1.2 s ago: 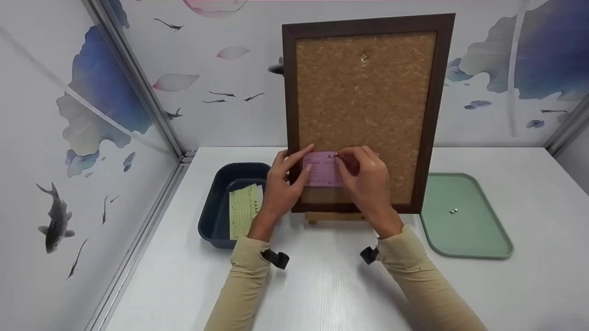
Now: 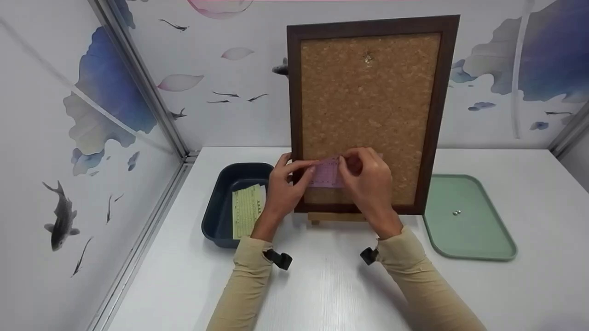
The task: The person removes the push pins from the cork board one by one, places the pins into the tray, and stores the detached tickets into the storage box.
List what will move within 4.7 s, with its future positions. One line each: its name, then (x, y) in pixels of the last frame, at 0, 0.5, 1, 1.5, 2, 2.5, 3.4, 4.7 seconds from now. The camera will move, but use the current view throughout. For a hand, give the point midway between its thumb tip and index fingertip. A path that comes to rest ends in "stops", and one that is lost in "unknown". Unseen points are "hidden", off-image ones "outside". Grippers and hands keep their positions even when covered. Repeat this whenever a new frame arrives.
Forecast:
pink paper ticket: (342, 171) (341, 171) (343, 171) (343, 171) (341, 179) (339, 184) (295, 163) (245, 212)
small metal push pin: (341, 157) (341, 158) (345, 157) (347, 158) (362, 164) (410, 168) (453, 185) (452, 211)
left hand: (321, 166) (320, 166) (320, 166) (320, 166) (319, 165) (313, 168) (271, 166) (243, 185)
right hand: (347, 160) (348, 161) (350, 161) (352, 161) (366, 168) (413, 172) (455, 185) (458, 208)

